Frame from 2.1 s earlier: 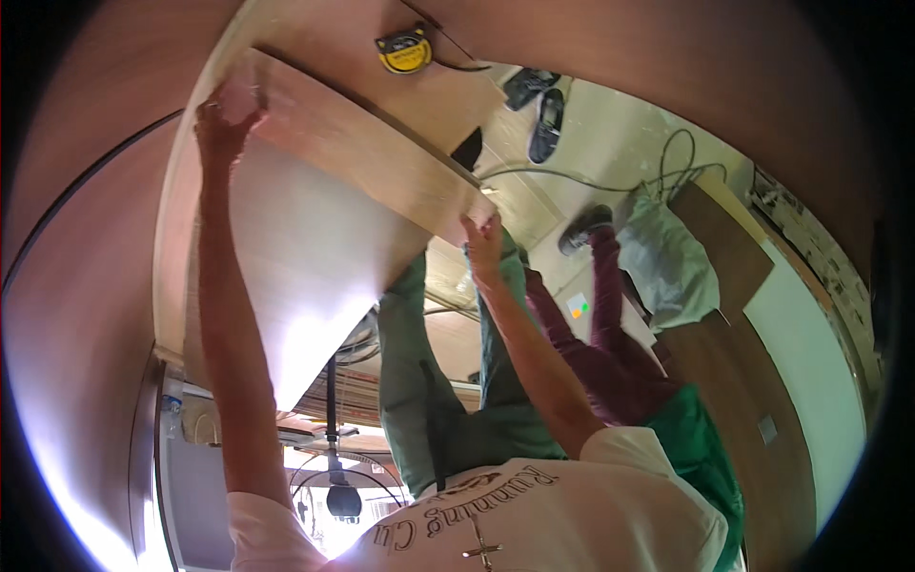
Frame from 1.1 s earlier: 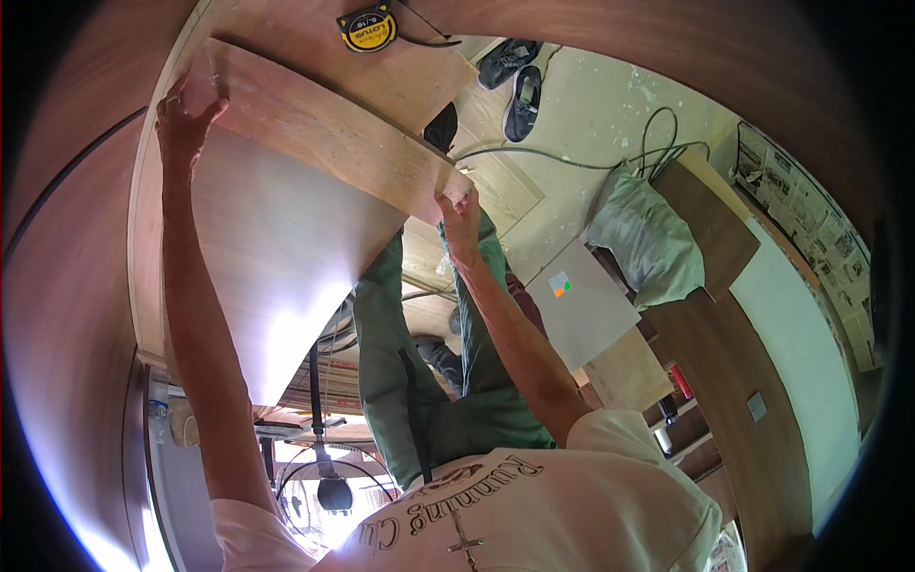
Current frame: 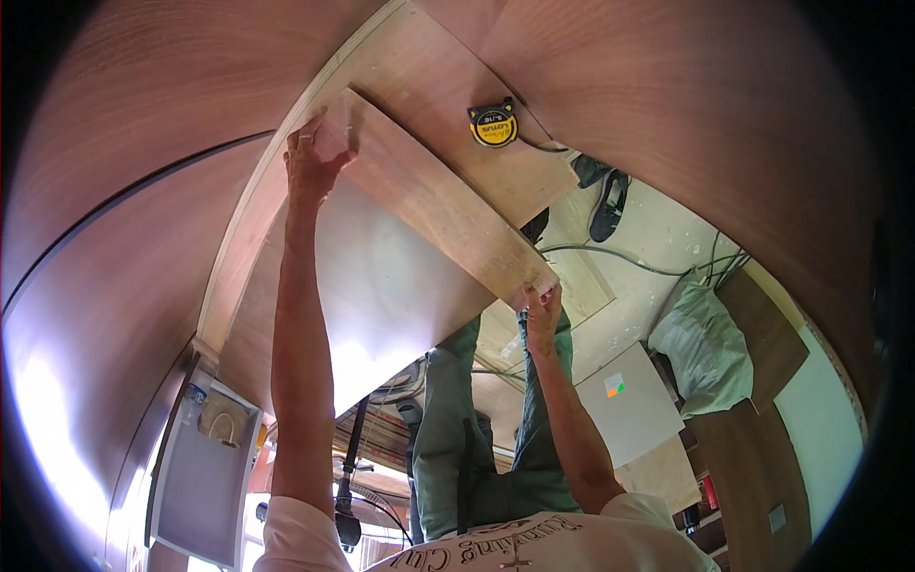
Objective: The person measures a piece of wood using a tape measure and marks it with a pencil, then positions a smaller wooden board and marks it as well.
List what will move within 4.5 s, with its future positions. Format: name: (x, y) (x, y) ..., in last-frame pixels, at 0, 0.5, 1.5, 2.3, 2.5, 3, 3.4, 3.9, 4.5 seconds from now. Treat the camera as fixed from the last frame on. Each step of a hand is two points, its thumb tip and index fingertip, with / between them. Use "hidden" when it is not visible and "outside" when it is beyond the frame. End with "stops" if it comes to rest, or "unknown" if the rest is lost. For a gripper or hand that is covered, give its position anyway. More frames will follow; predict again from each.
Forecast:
left hand: (351, 154)/(318, 116) (351, 159)/(315, 122) (353, 153)/(323, 111) (342, 143)/(318, 107) (353, 142)/(339, 112) (418, 179)/(368, 112) (418, 178)/(367, 117) (412, 188)/(364, 121) (412, 190)/(364, 123)
right hand: (527, 286)/(539, 274) (531, 283)/(542, 272) (527, 285)/(538, 275) (526, 285)/(540, 273) (535, 283)/(559, 269) outside/(736, 555) (639, 501)/(663, 496) (398, 100)/(402, 91) (383, 98)/(384, 91)

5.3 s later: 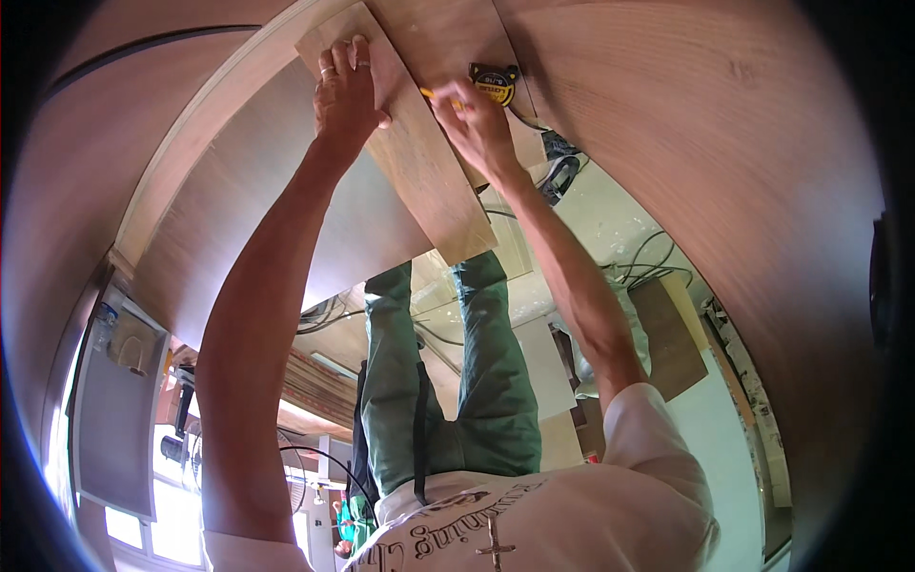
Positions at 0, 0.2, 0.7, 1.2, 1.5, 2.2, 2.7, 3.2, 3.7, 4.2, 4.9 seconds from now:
yellow pencil: (443, 100) (475, 163) (511, 229) (510, 239) (498, 216) (512, 256) (510, 242) (457, 131) outside outside (675, 548)
left hand: (382, 116)/(363, 37) (382, 116)/(363, 38) (382, 115)/(362, 36) (380, 113)/(361, 38) (382, 112)/(362, 36) (379, 114)/(361, 39) (381, 113)/(362, 36) (382, 113)/(361, 36) (384, 119)/(360, 41) (386, 119)/(361, 40) (371, 93)/(362, 34)
right hand: (437, 102)/(442, 95) (468, 163)/(473, 157) (505, 228)/(508, 222) (505, 239)/(508, 233) (494, 213)/(496, 209) (510, 254)/(512, 248) (505, 239)/(508, 236) (456, 136)/(462, 135) (381, 2)/(385, 0) outside (666, 552)/(677, 535)

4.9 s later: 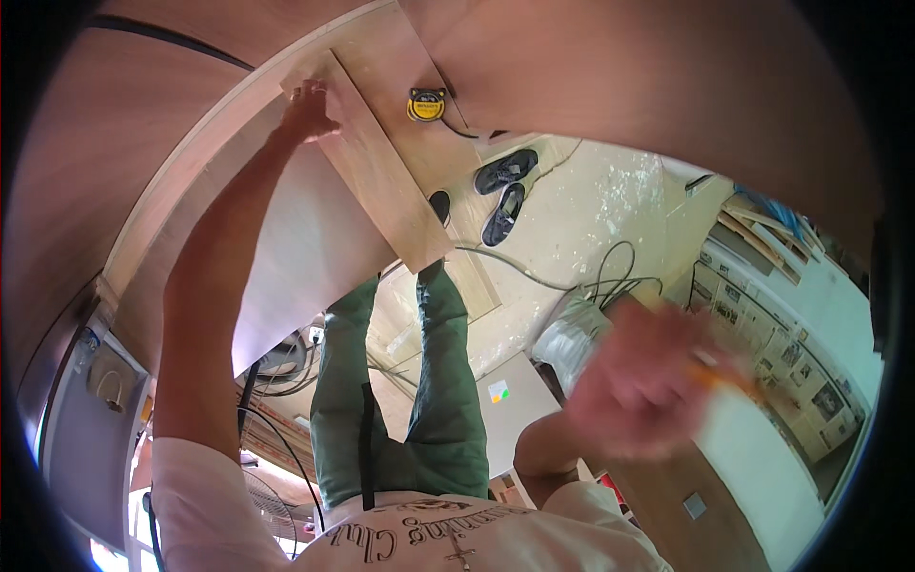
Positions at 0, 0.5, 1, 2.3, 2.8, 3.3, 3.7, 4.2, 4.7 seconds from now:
narrow plywood board: (372, 160) (368, 164) (361, 155) (562, 343) (513, 222) (494, 162) (468, 193) (453, 183) (448, 193)
large brown laminate sheet: (279, 229) (279, 229) (279, 229) (279, 229) (279, 229) (279, 229) (279, 229) (279, 229) (253, 249)
left hand: (334, 129)/(326, 81) (344, 248)/(338, 228) (409, 248)/(404, 246) (489, 446)/(481, 426) (229, 531)/(182, 507) (99, 407)/(74, 381) (188, 348)/(184, 333) (332, 401)/(327, 393) (294, 336)/(295, 326)

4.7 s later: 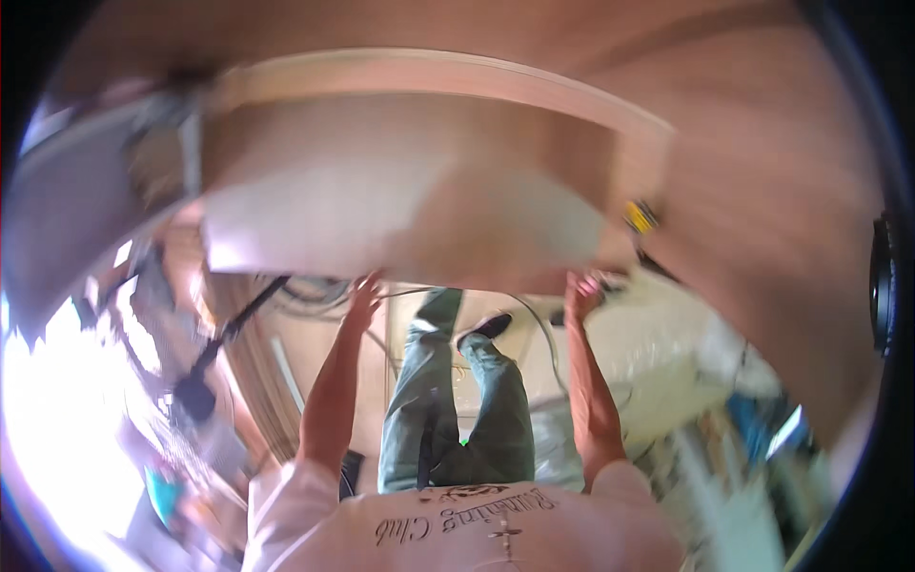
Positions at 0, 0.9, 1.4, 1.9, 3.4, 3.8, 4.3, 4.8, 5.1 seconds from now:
large brown laminate sheet: (407, 186) (407, 234) (639, 430) (483, 501) (231, 427) (225, 428) (213, 402) (212, 388) (208, 374)
left hand: (376, 282)/(379, 274) (330, 281)/(328, 269) (393, 416)/(390, 417) (373, 508)/(370, 504) (229, 466)/(224, 455) (219, 463)/(213, 451) (211, 437)/(207, 427) (208, 427)/(204, 418) (207, 415)/(203, 408)
right hand: (577, 274)/(578, 279) (652, 385)/(659, 353) outside/(747, 558) unknown

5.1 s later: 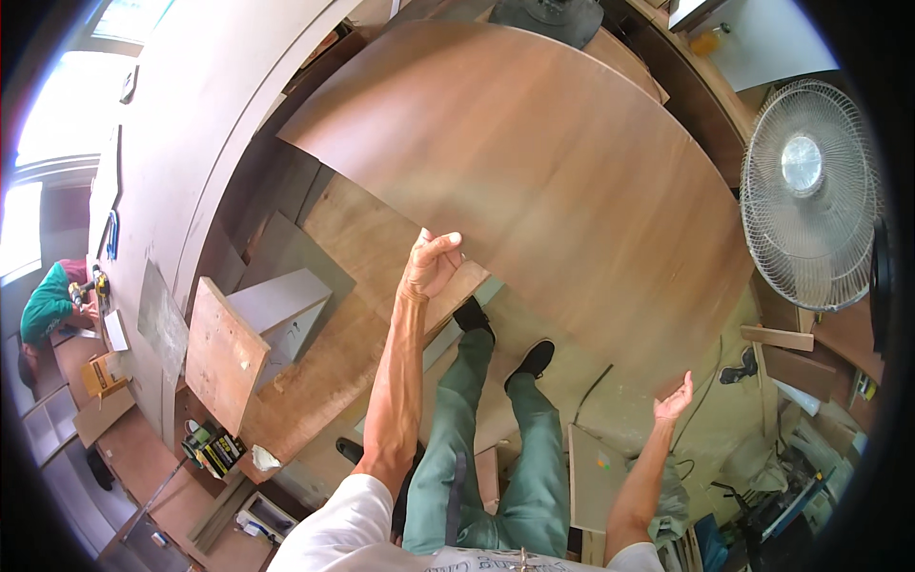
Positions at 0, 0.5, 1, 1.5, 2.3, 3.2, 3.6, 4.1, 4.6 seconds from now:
large brown laminate sheet: (536, 179) (507, 148) (469, 136) (443, 137) (418, 174) (418, 185) (427, 217) (425, 213) (428, 170)
left hand: (456, 237)/(458, 217) (392, 184)/(391, 166) (332, 147)/(337, 133) (315, 144)/(322, 138) (282, 172)/(284, 169) (347, 247)/(351, 246) (382, 245)/(379, 246) (381, 243)/(376, 237) (369, 245)/(366, 240)
right hand: (691, 374)/(683, 364) (656, 326)/(649, 319) (613, 273)/(607, 276) (539, 256)/(539, 266) (472, 297)/(472, 305) (554, 227)/(554, 228) (554, 221)/(555, 221) (551, 215)/(552, 216) (544, 221)/(544, 223)

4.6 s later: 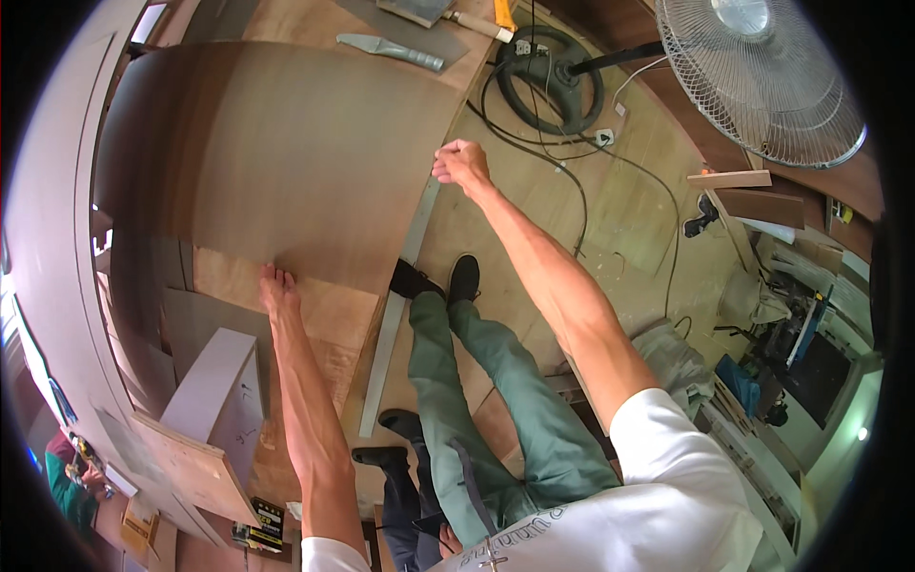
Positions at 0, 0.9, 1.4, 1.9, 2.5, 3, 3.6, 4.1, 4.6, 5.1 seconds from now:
large brown laminate sheet: (286, 157) (287, 158) (286, 161) (290, 190) (291, 205) (293, 202) (278, 183) (276, 185) (284, 155) (279, 145)
left hand: (267, 266)/(263, 262) (274, 270)/(263, 271) (273, 268)/(266, 269) (274, 267)/(265, 265) (274, 259)/(264, 263) (273, 259)/(262, 263) (270, 261)/(260, 263) (270, 266)/(260, 266) (274, 246)/(258, 244) (354, 181)/(339, 128)
right hand: (437, 151)/(439, 154) (437, 159)/(440, 161) (438, 158)/(441, 161) (440, 154)/(443, 155) (442, 149)/(444, 152) (440, 150)/(442, 153) (437, 153)/(438, 156) (437, 154)/(438, 157) (434, 159)/(435, 163) (431, 166)/(433, 172)

